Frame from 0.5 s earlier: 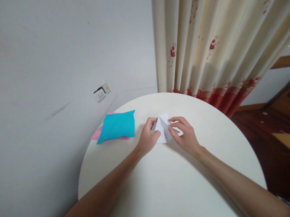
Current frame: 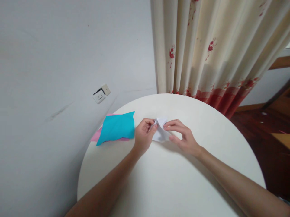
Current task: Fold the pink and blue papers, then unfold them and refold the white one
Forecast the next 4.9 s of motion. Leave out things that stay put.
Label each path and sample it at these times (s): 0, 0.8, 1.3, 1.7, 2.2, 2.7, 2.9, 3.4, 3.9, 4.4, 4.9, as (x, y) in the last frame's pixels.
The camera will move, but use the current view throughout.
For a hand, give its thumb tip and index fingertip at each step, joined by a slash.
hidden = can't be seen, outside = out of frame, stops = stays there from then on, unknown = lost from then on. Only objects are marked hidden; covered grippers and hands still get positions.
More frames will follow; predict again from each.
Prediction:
white folded paper: (161, 130) (157, 134) (156, 133) (163, 131) (167, 134) (162, 133) (164, 134) (165, 137) (165, 140) (165, 143) (166, 136)
right hand: (170, 134)/(165, 131) (168, 131)/(165, 125) (171, 130)/(168, 121) (173, 124)/(172, 126) (171, 129)/(177, 124) (177, 126)/(174, 126) (177, 123)/(174, 126) (170, 127)/(171, 132) (168, 132)/(169, 135) (167, 132)/(169, 137) (168, 128)/(168, 129)

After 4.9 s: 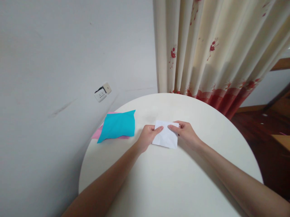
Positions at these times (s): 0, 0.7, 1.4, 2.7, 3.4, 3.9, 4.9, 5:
white folded paper: (166, 134) (164, 127) (164, 124) (164, 136) (164, 135) (164, 135) (166, 127) (167, 127)
left hand: (165, 128)/(165, 132) (163, 127)/(163, 125) (163, 128)/(164, 128) (164, 127)/(163, 131) (158, 122)/(160, 123) (163, 126)/(163, 129) (166, 130)/(166, 129) (165, 130)/(166, 130)
right hand: (169, 127)/(168, 128) (166, 131)/(168, 137) (167, 130)/(168, 135) (167, 129)/(168, 130) (168, 129)/(170, 129) (170, 124)/(170, 128) (167, 132)/(171, 136) (167, 132)/(171, 137)

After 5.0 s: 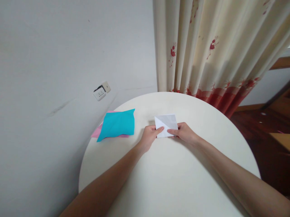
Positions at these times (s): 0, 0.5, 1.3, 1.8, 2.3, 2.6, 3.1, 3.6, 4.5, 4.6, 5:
white folded paper: (166, 125) (166, 122) (167, 131) (166, 132) (169, 131) (168, 134) (167, 129) (166, 139) (164, 130) (165, 130) (165, 133)
left hand: (165, 128)/(166, 128) (165, 127)/(165, 128) (167, 131)/(167, 130) (167, 130)/(165, 129) (167, 129)/(167, 129) (167, 131)/(166, 129) (166, 129)/(165, 128) (166, 130)/(166, 131) (159, 122)/(161, 124) (162, 125)/(163, 126) (165, 129)/(164, 129)
right hand: (167, 131)/(171, 135) (170, 124)/(172, 129) (171, 124)/(173, 127) (168, 127)/(168, 127) (169, 125)/(170, 127) (168, 127)/(168, 129) (169, 126)/(171, 127) (167, 132)/(170, 133) (170, 128)/(177, 130) (169, 127)/(177, 129) (167, 130)/(169, 132)

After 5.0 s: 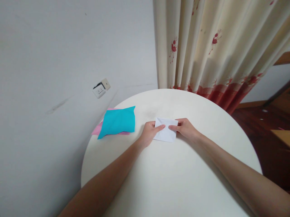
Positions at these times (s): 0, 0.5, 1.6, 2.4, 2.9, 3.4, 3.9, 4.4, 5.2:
left hand: (166, 126)/(165, 125) (161, 120)/(162, 123) (163, 121)/(163, 122) (164, 122)/(163, 121) (161, 120)/(163, 121) (158, 117)/(160, 122) (160, 120)/(162, 122) (163, 123)/(164, 123) (157, 118)/(161, 121)
right hand: (168, 127)/(170, 128) (168, 129)/(171, 131) (175, 116)/(175, 120) (170, 124)/(170, 123) (170, 125)/(163, 121) (171, 129)/(162, 123) (169, 128)/(166, 114) (168, 126)/(168, 118) (167, 127)/(166, 127)

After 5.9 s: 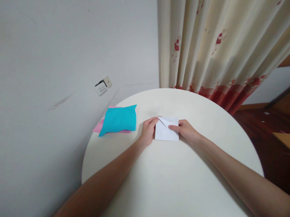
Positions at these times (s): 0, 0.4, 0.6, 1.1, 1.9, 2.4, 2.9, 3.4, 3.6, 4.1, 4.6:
white folded paper: (167, 128) (167, 129) (167, 129) (166, 126) (164, 126) (168, 128) (169, 126) (167, 127) (167, 128) (168, 129) (171, 121)
left hand: (160, 119)/(162, 118) (160, 118)/(162, 120) (162, 119)/(164, 123) (162, 119)/(164, 120) (163, 121)/(162, 119) (165, 121)/(165, 122) (165, 121)/(166, 121) (166, 122)/(166, 121) (168, 124)/(166, 123) (162, 119)/(163, 120) (159, 116)/(164, 117)
right hand: (169, 127)/(168, 128) (168, 127)/(168, 128) (169, 127)/(168, 128) (170, 122)/(172, 128) (172, 120)/(173, 124) (168, 125)/(168, 127) (170, 122)/(170, 124) (168, 127)/(168, 127) (168, 128)/(168, 129) (168, 128)/(168, 130) (172, 121)/(171, 121)

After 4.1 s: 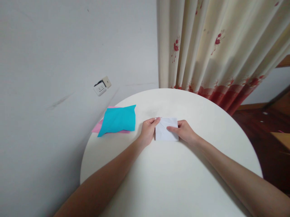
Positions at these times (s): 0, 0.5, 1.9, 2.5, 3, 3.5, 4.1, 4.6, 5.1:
white folded paper: (167, 129) (170, 122) (172, 120) (171, 121) (168, 123) (169, 123) (171, 120) (168, 123) (169, 123)
left hand: (161, 119)/(162, 120) (158, 116)/(163, 117) (163, 121)/(158, 118) (164, 122)/(161, 118) (162, 121)/(161, 119) (162, 118)/(161, 115) (164, 122)/(160, 119) (164, 123)/(160, 122) (155, 117)/(162, 121)
right hand: (167, 128)/(167, 130) (171, 121)/(170, 121) (172, 121)/(173, 118) (171, 122)/(171, 118) (169, 124)/(169, 123) (169, 124)/(169, 122) (172, 121)/(172, 119) (169, 123)/(169, 125) (169, 123)/(170, 123)

